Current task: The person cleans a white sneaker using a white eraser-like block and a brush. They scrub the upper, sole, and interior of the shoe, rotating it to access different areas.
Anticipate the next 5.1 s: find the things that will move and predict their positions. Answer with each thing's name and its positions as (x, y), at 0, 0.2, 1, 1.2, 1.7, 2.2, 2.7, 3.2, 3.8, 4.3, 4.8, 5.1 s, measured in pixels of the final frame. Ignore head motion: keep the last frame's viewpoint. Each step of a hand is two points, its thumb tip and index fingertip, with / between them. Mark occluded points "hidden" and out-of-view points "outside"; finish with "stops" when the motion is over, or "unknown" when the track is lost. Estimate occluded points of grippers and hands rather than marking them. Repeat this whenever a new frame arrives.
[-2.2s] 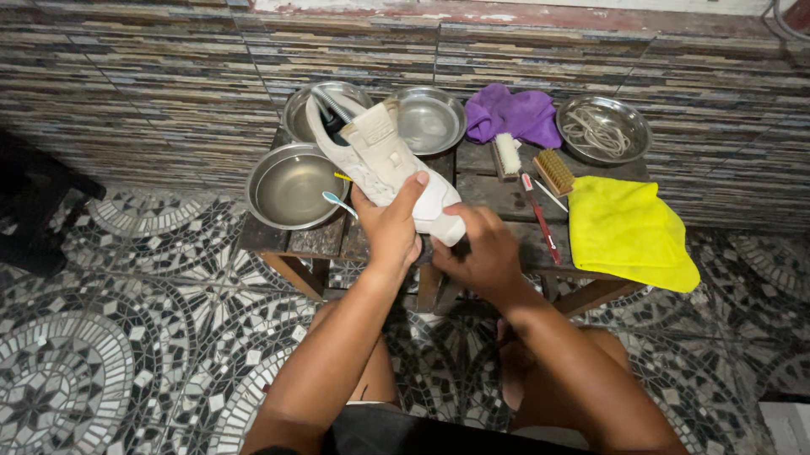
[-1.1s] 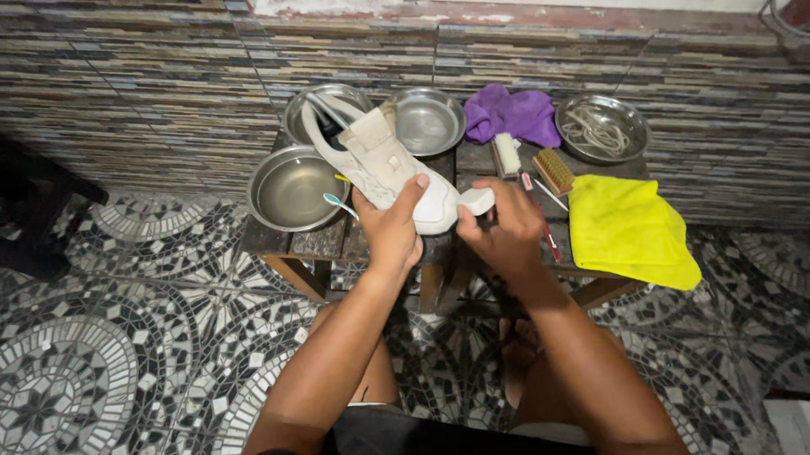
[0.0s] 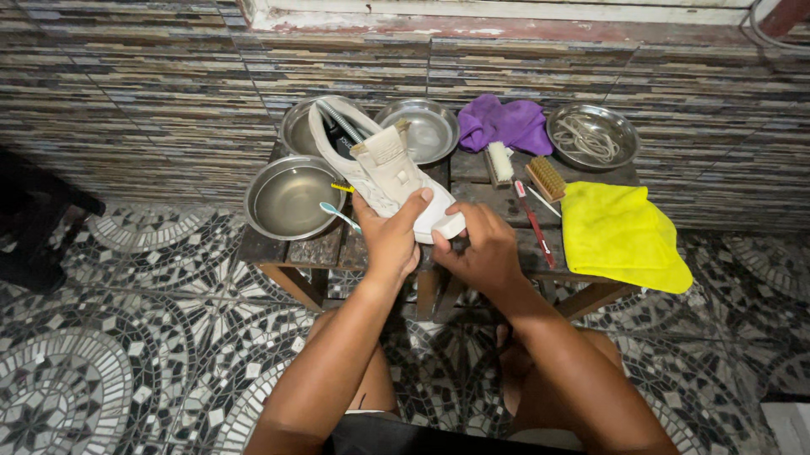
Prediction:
white sneaker: (385, 173) (392, 171) (445, 194) (443, 193) (446, 192) (434, 185) (437, 185) (430, 185) (451, 193) (432, 189) (441, 193) (438, 190)
white eraser block: (449, 226) (453, 224) (477, 211) (487, 206) (473, 217) (481, 204) (479, 210) (470, 217) (492, 202) (466, 226) (476, 216) (478, 207)
left hand: (437, 196)/(378, 181) (436, 200)/(381, 179) (435, 211)/(444, 188) (430, 205)/(439, 185) (444, 204)/(427, 183) (451, 210)/(413, 179) (448, 211)/(408, 178) (445, 208)/(411, 178) (438, 194)/(441, 193) (425, 185)/(426, 186) (434, 188)/(435, 191) (439, 196)/(427, 187)
right hand: (432, 242)/(450, 218) (436, 238)/(453, 219) (477, 226)/(469, 200) (490, 220)/(481, 193) (459, 230)/(472, 208) (468, 215)/(478, 201) (467, 218)/(475, 205) (453, 229)/(466, 211) (482, 220)/(491, 190) (454, 243)/(460, 214) (462, 228)/(470, 204) (463, 226)/(475, 200)

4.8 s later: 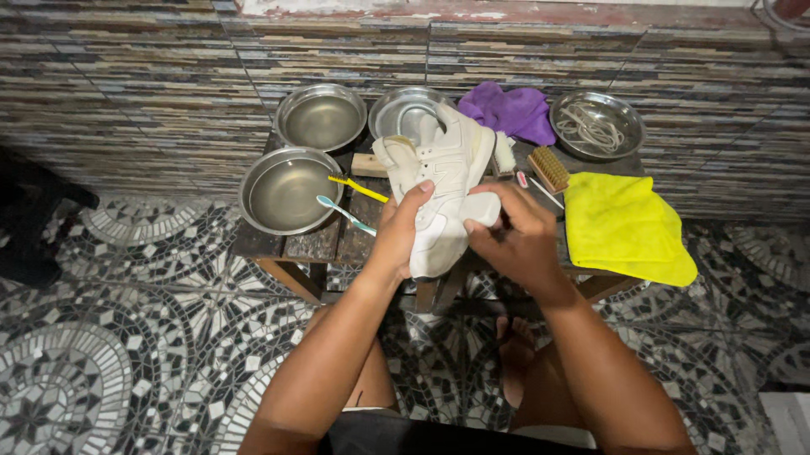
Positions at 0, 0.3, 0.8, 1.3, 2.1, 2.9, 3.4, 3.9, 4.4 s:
white sneaker: (443, 186) (440, 183) (437, 181) (445, 187) (392, 183) (403, 190) (422, 176) (447, 196) (443, 198)
white eraser block: (480, 210) (481, 201) (487, 208) (498, 188) (499, 193) (488, 200) (502, 195) (487, 217) (478, 223)
left hand: (436, 180)/(436, 183) (441, 188)/(428, 179) (397, 179)/(432, 166) (403, 196)/(421, 166) (423, 213)/(393, 171) (443, 217)/(410, 177) (430, 193)/(381, 175) (440, 195)/(403, 160) (437, 198)/(405, 155)
right hand: (464, 222)/(473, 197) (466, 220)/(478, 193) (483, 224)/(480, 194) (504, 196)/(490, 175) (487, 215)/(508, 180) (471, 213)/(490, 190) (489, 218)/(502, 181) (476, 237)/(485, 204) (464, 241)/(474, 212)

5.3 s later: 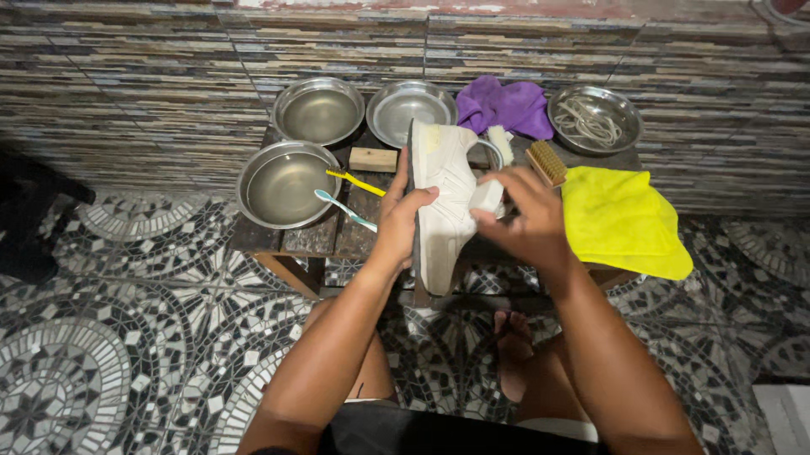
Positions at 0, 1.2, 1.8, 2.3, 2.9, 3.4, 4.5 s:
white sneaker: (443, 200) (434, 198) (437, 199) (450, 206) (436, 196) (448, 197) (447, 217)
white eraser block: (486, 198) (479, 194) (476, 200) (523, 166) (467, 230) (497, 182) (462, 202)
left hand: (440, 199)/(411, 154) (429, 181)/(401, 146) (431, 187)/(403, 149) (438, 199)/(421, 156) (427, 193)/(401, 152) (455, 216)/(427, 185) (454, 193)/(428, 170)
right hand: (473, 216)/(482, 186) (466, 215)/(474, 189) (464, 217)/(473, 194) (511, 181)/(524, 156) (453, 250)/(461, 222) (493, 203)/(499, 167) (450, 222)/(458, 192)

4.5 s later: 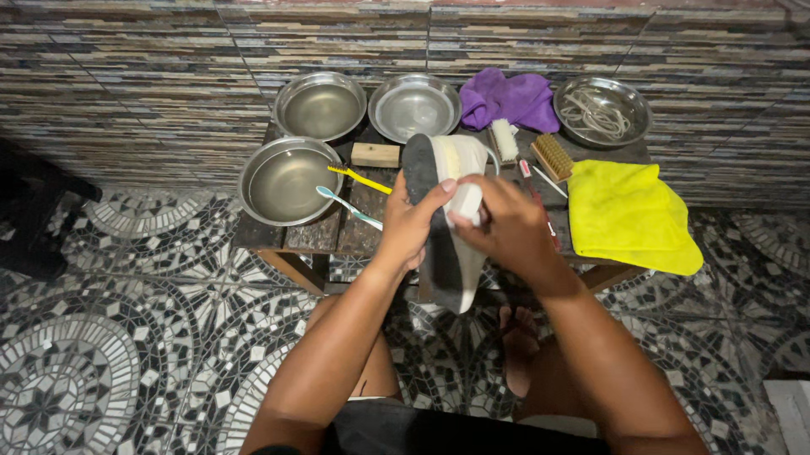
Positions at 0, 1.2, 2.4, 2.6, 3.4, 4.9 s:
white sneaker: (449, 217) (442, 223) (443, 218) (445, 220) (434, 187) (377, 164)
white eraser block: (464, 202) (455, 203) (461, 196) (464, 190) (498, 182) (469, 197)
left hand: (456, 194)/(430, 169) (444, 182)/(426, 178) (433, 178)/(421, 182) (437, 180)/(425, 180) (412, 178)/(419, 174) (354, 181)/(324, 188)
right hand: (451, 223)/(460, 192) (442, 219)/(454, 193) (450, 214)/(456, 187) (452, 209)/(461, 180) (500, 195)/(495, 168) (454, 216)/(469, 184)

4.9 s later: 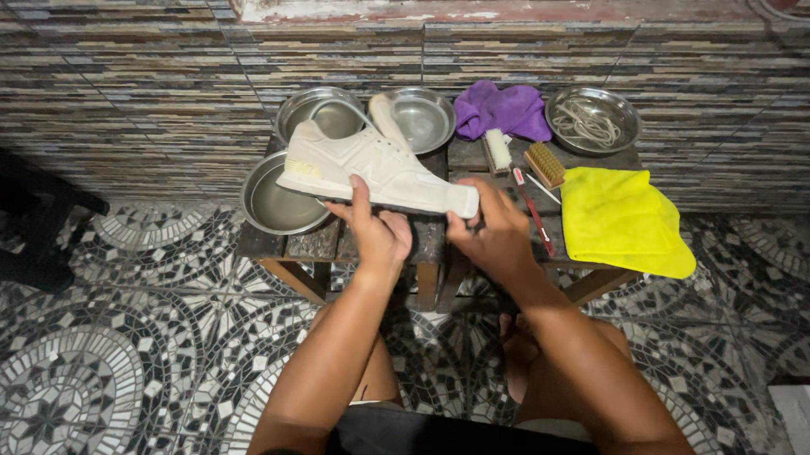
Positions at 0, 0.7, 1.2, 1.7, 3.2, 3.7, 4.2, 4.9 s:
white sneaker: (373, 171) (424, 166) (421, 162) (430, 156) (423, 166) (433, 169) (449, 172) (446, 185)
white eraser block: (462, 201) (502, 195) (485, 202) (487, 200) (462, 213) (469, 194) (505, 171) (486, 184)
left hand: (351, 187)/(323, 195) (431, 194)/(416, 167) (404, 183)/(398, 167) (436, 203)/(412, 168) (428, 207)/(420, 174) (430, 211)/(432, 178) (424, 217)/(441, 191) (440, 196)/(428, 173)
right hand: (449, 219)/(462, 188) (513, 212)/(493, 190) (487, 227)/(479, 190) (490, 222)/(483, 188) (448, 232)/(461, 204) (457, 208)/(468, 193) (494, 183)/(505, 171) (484, 205)/(490, 169)

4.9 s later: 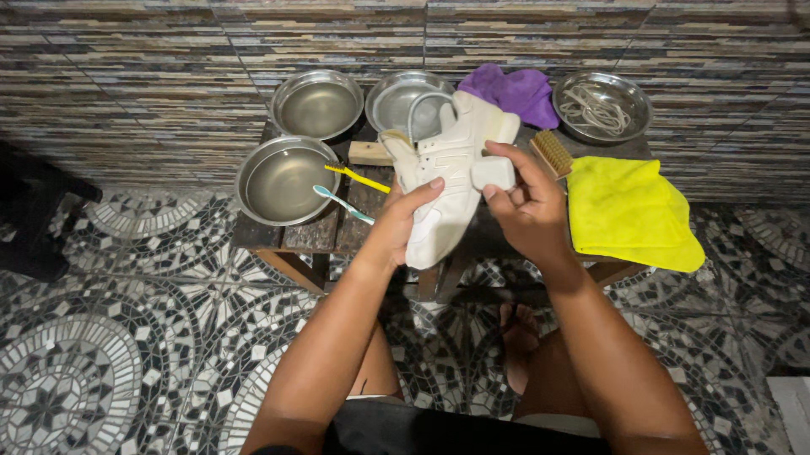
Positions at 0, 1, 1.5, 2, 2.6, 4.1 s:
white sneaker: (449, 174) (450, 181) (456, 186) (450, 180) (447, 180) (457, 193)
white eraser block: (492, 174) (502, 163) (500, 171) (481, 183) (488, 167) (473, 201)
left hand: (443, 186)/(431, 162) (447, 183)/(441, 164) (453, 185)/(455, 175) (445, 180)/(444, 169) (441, 176)/(437, 164) (454, 185)/(450, 166)
right hand: (490, 196)/(497, 158) (492, 173)/(500, 159) (493, 181)/(501, 164) (473, 191)/(481, 176) (482, 175)/(491, 159) (460, 221)/(463, 195)

